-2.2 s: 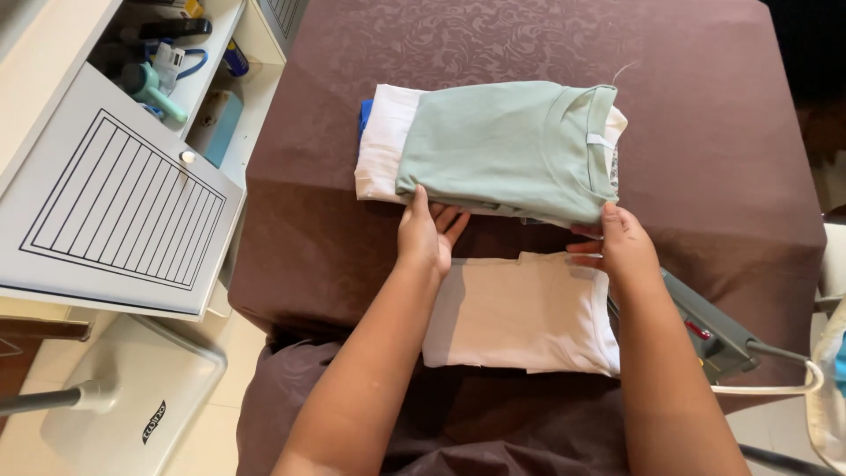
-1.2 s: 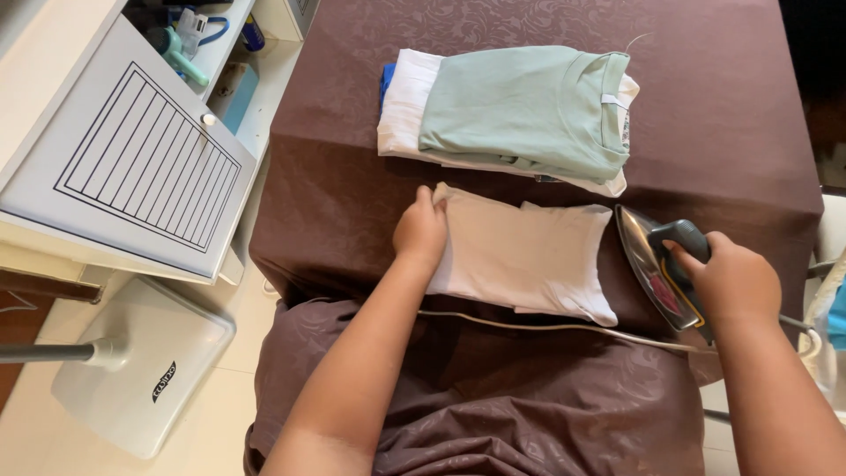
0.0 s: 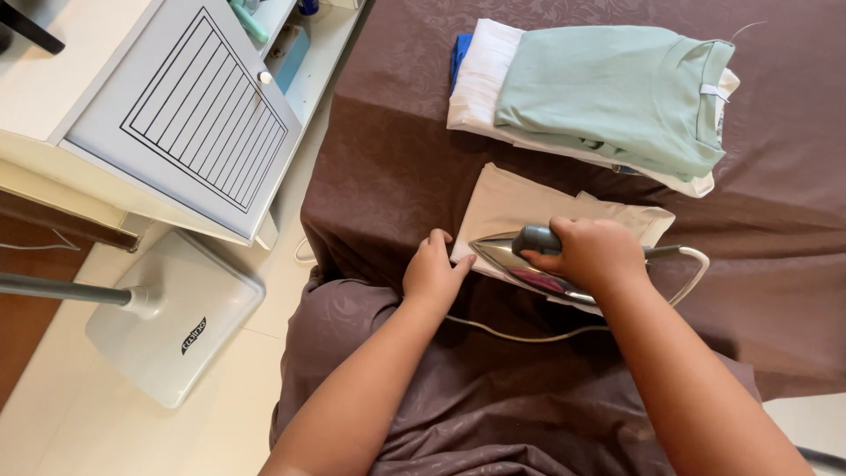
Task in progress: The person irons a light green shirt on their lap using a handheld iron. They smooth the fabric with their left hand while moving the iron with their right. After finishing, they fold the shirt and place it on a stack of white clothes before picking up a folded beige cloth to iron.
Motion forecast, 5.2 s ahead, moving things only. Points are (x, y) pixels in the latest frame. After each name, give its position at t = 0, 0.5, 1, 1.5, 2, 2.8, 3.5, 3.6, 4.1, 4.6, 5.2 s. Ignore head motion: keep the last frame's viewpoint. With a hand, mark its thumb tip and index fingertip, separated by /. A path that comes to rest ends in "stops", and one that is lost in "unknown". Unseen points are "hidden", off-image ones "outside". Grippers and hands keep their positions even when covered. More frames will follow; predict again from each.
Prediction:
gray corded clothes iron: (542, 264) (547, 240) (565, 228) (639, 249) (687, 257) (538, 251) (583, 284) (588, 285) (647, 291) (541, 231) (542, 211)
folded beige cloth: (549, 227) (556, 239) (546, 239) (559, 243) (561, 245) (571, 234) (571, 234) (571, 234) (569, 247) (564, 244) (555, 246)
left hand: (471, 257)/(447, 242) (472, 257)/(452, 234) (476, 255)/(469, 228) (477, 254)/(470, 224) (460, 231)/(458, 218) (447, 204)/(451, 197) (492, 227)/(498, 204) (490, 230)/(494, 205) (474, 263)/(453, 242) (475, 257)/(459, 254) (477, 257)/(467, 259)
right hand: (529, 261)/(566, 241) (527, 225)/(570, 214) (553, 207)/(602, 206) (639, 211)/(680, 238) (671, 241)/(722, 256) (516, 247)/(550, 233) (569, 283)/(609, 268) (571, 284)/(612, 270) (634, 265)/(677, 280) (519, 231)/(552, 214) (523, 200)/(564, 196)

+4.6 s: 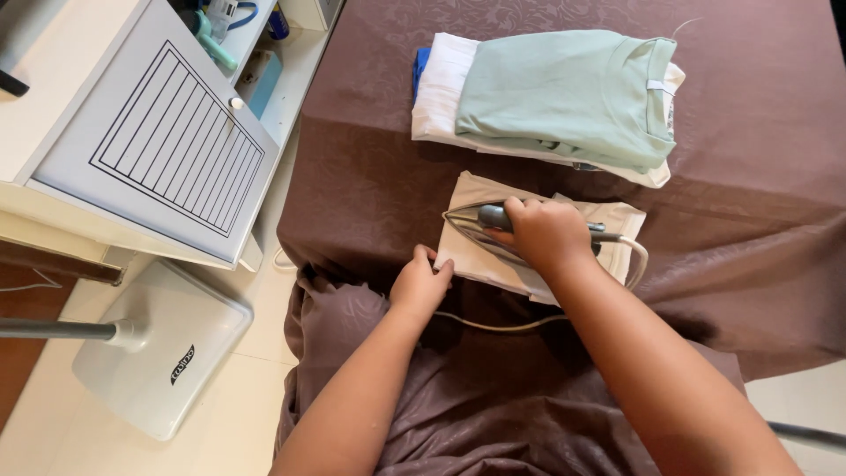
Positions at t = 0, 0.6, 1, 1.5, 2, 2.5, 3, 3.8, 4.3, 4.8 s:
gray corded clothes iron: (509, 231) (507, 213) (508, 214) (551, 224) (602, 244) (656, 257) (685, 267) (699, 275) (699, 273) (724, 274)
left hand: (449, 261)/(435, 260) (450, 262)/(442, 264) (454, 259)/(445, 230) (457, 262)/(466, 233) (448, 241)/(449, 226) (445, 241)/(452, 231) (473, 268)/(437, 279) (549, 268)/(546, 276) (562, 263)/(555, 263) (562, 243)/(547, 247)
right hand: (490, 232)/(519, 214) (490, 202)/(529, 196) (493, 202)/(528, 193) (539, 206)/(580, 200) (596, 212)/(641, 219) (655, 220)/(694, 248) (685, 231)/(723, 260) (700, 239)/(739, 266) (700, 240)/(742, 263) (608, 308)/(658, 239)

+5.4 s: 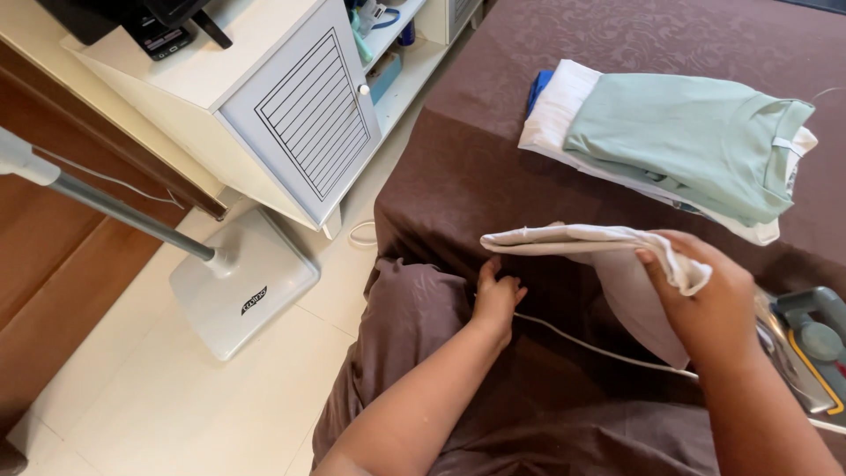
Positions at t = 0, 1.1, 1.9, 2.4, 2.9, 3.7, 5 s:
gray corded clothes iron: (806, 346) (806, 346) (803, 345) (573, 283) (557, 276) (553, 239) (549, 279)
folded beige cloth: (615, 264) (581, 275) (582, 271) (582, 263) (580, 262) (572, 264) (586, 265)
left hand: (510, 280)/(498, 257) (506, 227)/(495, 220) (491, 257)/(478, 239) (497, 275)/(488, 276) (489, 279)/(486, 283) (484, 271)/(480, 274) (481, 251)/(492, 264)
right hand: (643, 253)/(654, 239) (676, 275)/(710, 288) (803, 316)/(841, 355) (557, 278)/(592, 267) (538, 276)/(574, 260) (535, 229)/(572, 216) (526, 269)/(559, 260)

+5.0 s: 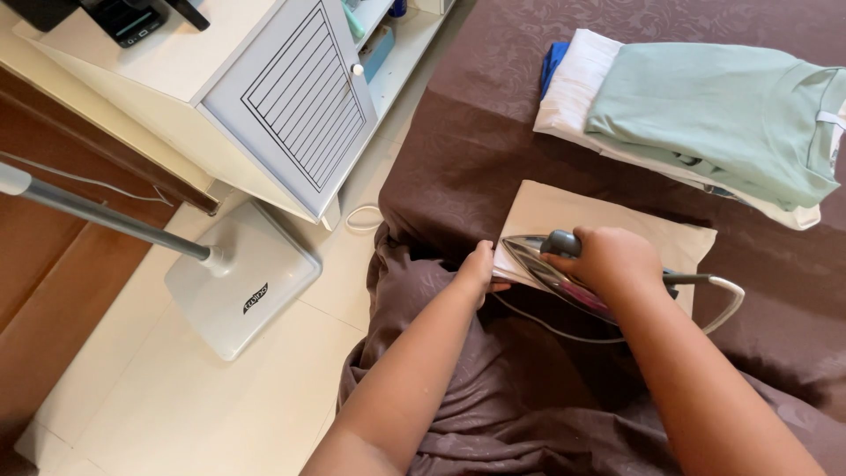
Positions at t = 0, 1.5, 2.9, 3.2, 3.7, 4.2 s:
gray corded clothes iron: (568, 271) (719, 301) (592, 263) (642, 282) (703, 317) (711, 320)
left hand: (491, 241)/(502, 252) (555, 301)/(575, 252) (550, 248)/(535, 212) (560, 261)/(537, 223) (574, 305)/(551, 226) (565, 261)/(537, 215)
right hand: (545, 263)/(579, 251) (718, 260)/(766, 296) (590, 239)/(626, 237) (646, 255)/(685, 264) (723, 282)/(768, 300) (732, 283)/(764, 306)

